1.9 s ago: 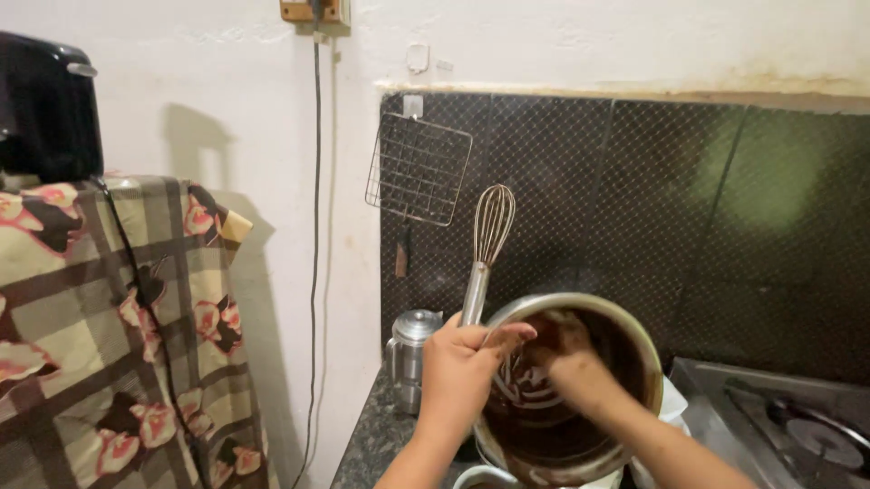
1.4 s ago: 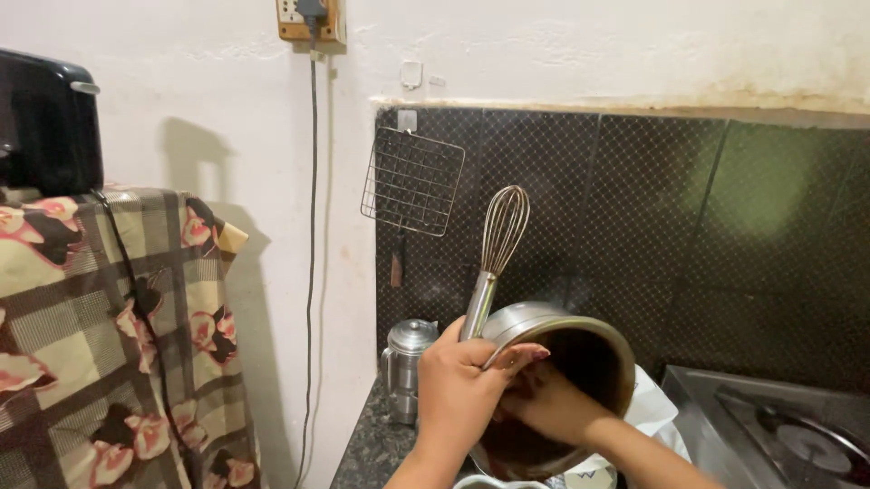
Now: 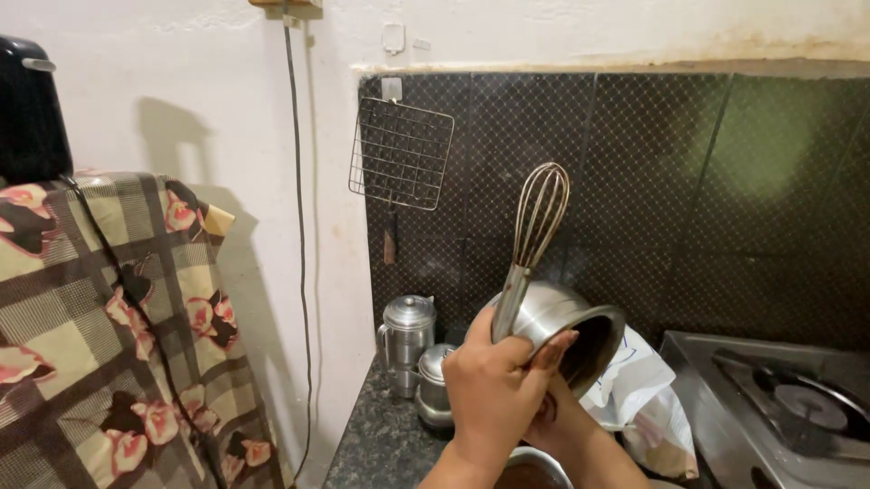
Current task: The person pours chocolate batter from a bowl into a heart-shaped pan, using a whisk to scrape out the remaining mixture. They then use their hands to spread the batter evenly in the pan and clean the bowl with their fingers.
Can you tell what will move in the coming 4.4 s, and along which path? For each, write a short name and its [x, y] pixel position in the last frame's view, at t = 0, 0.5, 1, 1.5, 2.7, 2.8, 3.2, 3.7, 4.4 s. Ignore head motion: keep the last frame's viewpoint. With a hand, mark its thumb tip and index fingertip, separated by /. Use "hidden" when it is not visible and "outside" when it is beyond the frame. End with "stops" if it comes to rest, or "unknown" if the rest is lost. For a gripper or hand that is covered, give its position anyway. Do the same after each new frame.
steel mixing bowl: [560, 346] [525, 379] [473, 387] [442, 395] [443, 410] [443, 411] [452, 402] [434, 378] [443, 388]
steel wire whisk: [522, 265] [448, 294] [401, 306] [348, 340] [347, 355] [347, 353] [362, 355] [345, 349] [340, 365]
left hand: [573, 340]/[523, 365] [500, 341]/[482, 375] [450, 337]/[430, 380] [395, 352]/[393, 403] [392, 368]/[393, 420] [392, 366]/[394, 417] [413, 373]/[413, 405] [408, 375]/[409, 393] [395, 382]/[401, 396]
right hand: [544, 348]/[513, 371] [499, 450]/[492, 437] [522, 476]/[514, 463] outside outside [577, 486]/[575, 488] [528, 416]/[524, 433] [503, 449]/[496, 456] outside/[570, 472]

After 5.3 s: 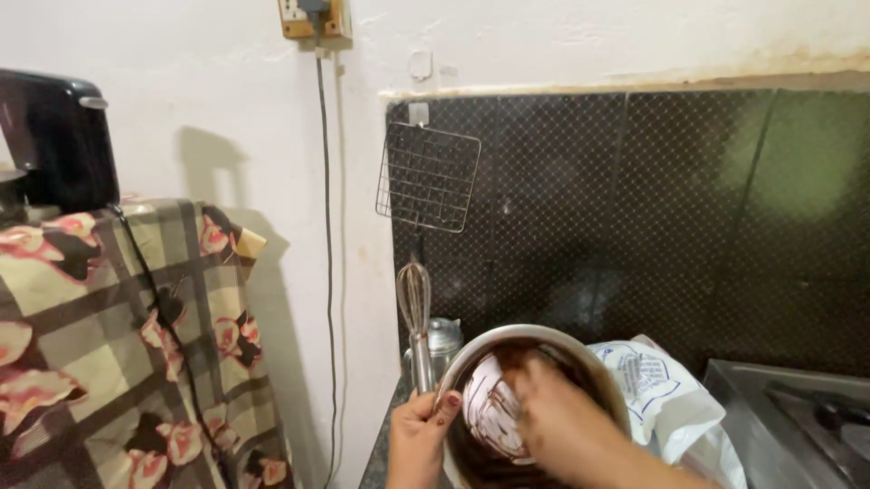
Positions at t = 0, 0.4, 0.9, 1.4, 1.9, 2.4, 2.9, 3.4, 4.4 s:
steel mixing bowl: [530, 412] [536, 412] [554, 416] [555, 385] [548, 411] [518, 403] [531, 400] [542, 400] [563, 368]
steel wire whisk: [419, 337] [430, 318] [465, 315] [533, 325] [469, 330] [412, 315] [423, 311] [448, 300] [495, 291]
left hand: [457, 396]/[454, 419] [473, 400]/[474, 399] [514, 407]/[515, 393] [573, 422]/[531, 424] [522, 417]/[515, 403] [470, 388]/[461, 393] [481, 389]/[478, 387] [504, 386]/[503, 378] [536, 370]/[519, 379]
right hand: [524, 420]/[512, 381] [540, 450]/[552, 445] [529, 417]/[544, 414] [524, 368]/[512, 370] [516, 368]/[514, 367] [508, 440]/[470, 419] [489, 426]/[470, 401] [516, 434]/[487, 424] [507, 448]/[495, 415]

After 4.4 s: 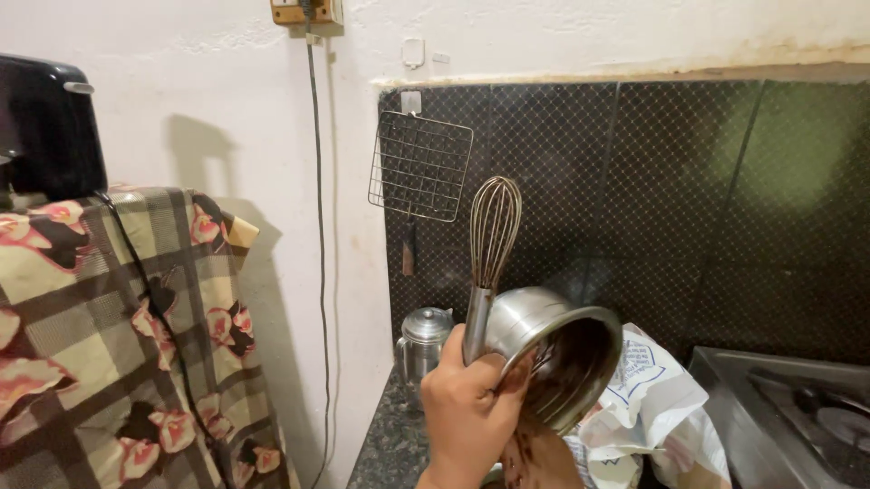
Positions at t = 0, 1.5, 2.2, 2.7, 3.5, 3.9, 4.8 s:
steel mixing bowl: [551, 360] [404, 441] [400, 451] [414, 454] [407, 454] stops
steel wire whisk: [484, 283] [317, 413] [317, 439] [339, 431] [397, 429] [386, 471] [396, 471]
left hand: [524, 362]/[507, 371] [351, 418]/[357, 430] [353, 429]/[356, 442] [378, 438]/[360, 487] [399, 479]/[377, 458] outside [470, 455]/[464, 452]
right hand: [498, 440]/[486, 407] outside outside outside [507, 469]/[504, 453] [525, 440]/[480, 443] [525, 472]/[528, 453]

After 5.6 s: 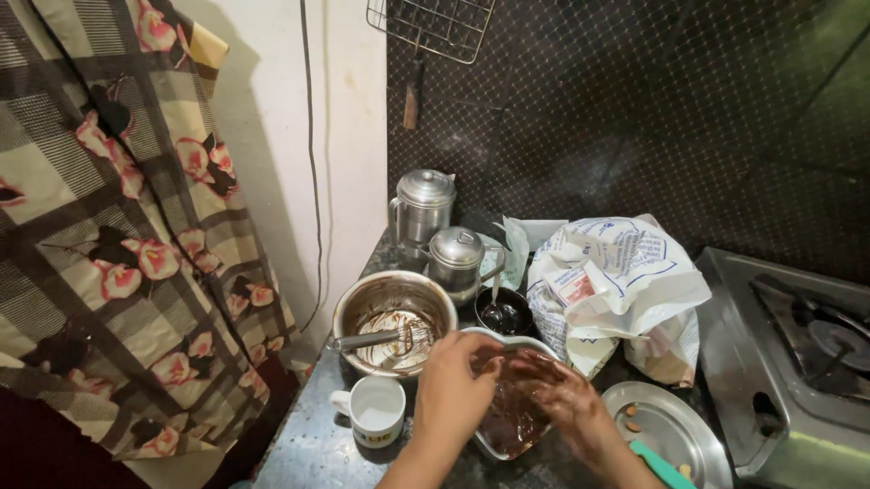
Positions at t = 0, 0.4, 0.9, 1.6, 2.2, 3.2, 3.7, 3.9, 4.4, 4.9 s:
left hand: [497, 365]/[494, 350] [490, 364]/[488, 354] [481, 363]/[479, 352] [468, 363]/[466, 353] [467, 375]/[466, 363] [467, 377]/[466, 365] [471, 376]/[470, 363] [478, 376]/[476, 365] [487, 381]/[486, 369] [474, 385]/[472, 374]
right hand: [545, 391]/[521, 355] [580, 374]/[524, 386] [602, 388]/[568, 415] [540, 378]/[537, 379] [506, 437]/[523, 365] [526, 383]/[531, 348] [501, 400]/[502, 353] [512, 437]/[517, 377] [601, 386]/[543, 375] [610, 414]/[595, 388]

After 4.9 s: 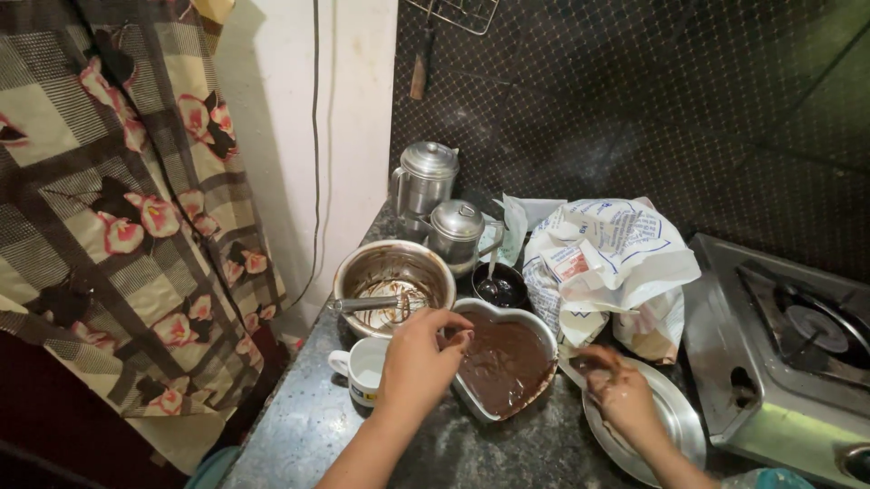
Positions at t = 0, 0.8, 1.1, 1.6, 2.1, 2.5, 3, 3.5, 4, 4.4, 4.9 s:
left hand: [468, 338]/[467, 328] [470, 327]/[468, 319] [457, 325]/[456, 316] [448, 321]/[446, 314] [450, 325]/[448, 318] [460, 335]/[461, 325] [453, 321]/[452, 316] [469, 320]/[466, 314] [405, 287]/[476, 325] [406, 274]/[474, 313] [480, 293]/[472, 272]
right hand: [593, 380]/[580, 356] [543, 405]/[504, 360] [564, 428]/[521, 374] [570, 398]/[521, 360] [607, 409]/[542, 372] [494, 331]/[504, 289] [521, 402]/[533, 347] [552, 394]/[553, 375] [596, 346]/[562, 346] [596, 334]/[575, 318] [580, 314]/[531, 315]

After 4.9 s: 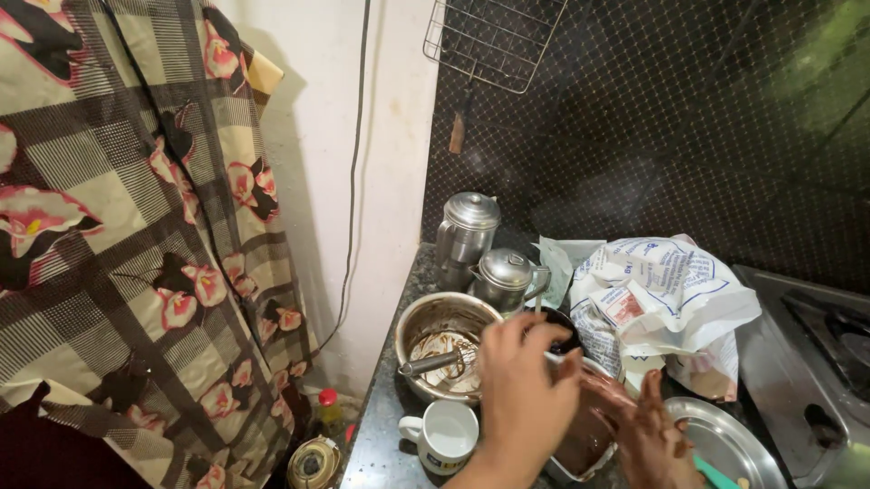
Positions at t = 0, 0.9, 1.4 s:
left hand: [572, 361]/[561, 339] [532, 372]/[519, 331] [527, 366]/[517, 328]
right hand: [656, 371]/[596, 370] [557, 435]/[547, 383] [607, 385]/[574, 367]

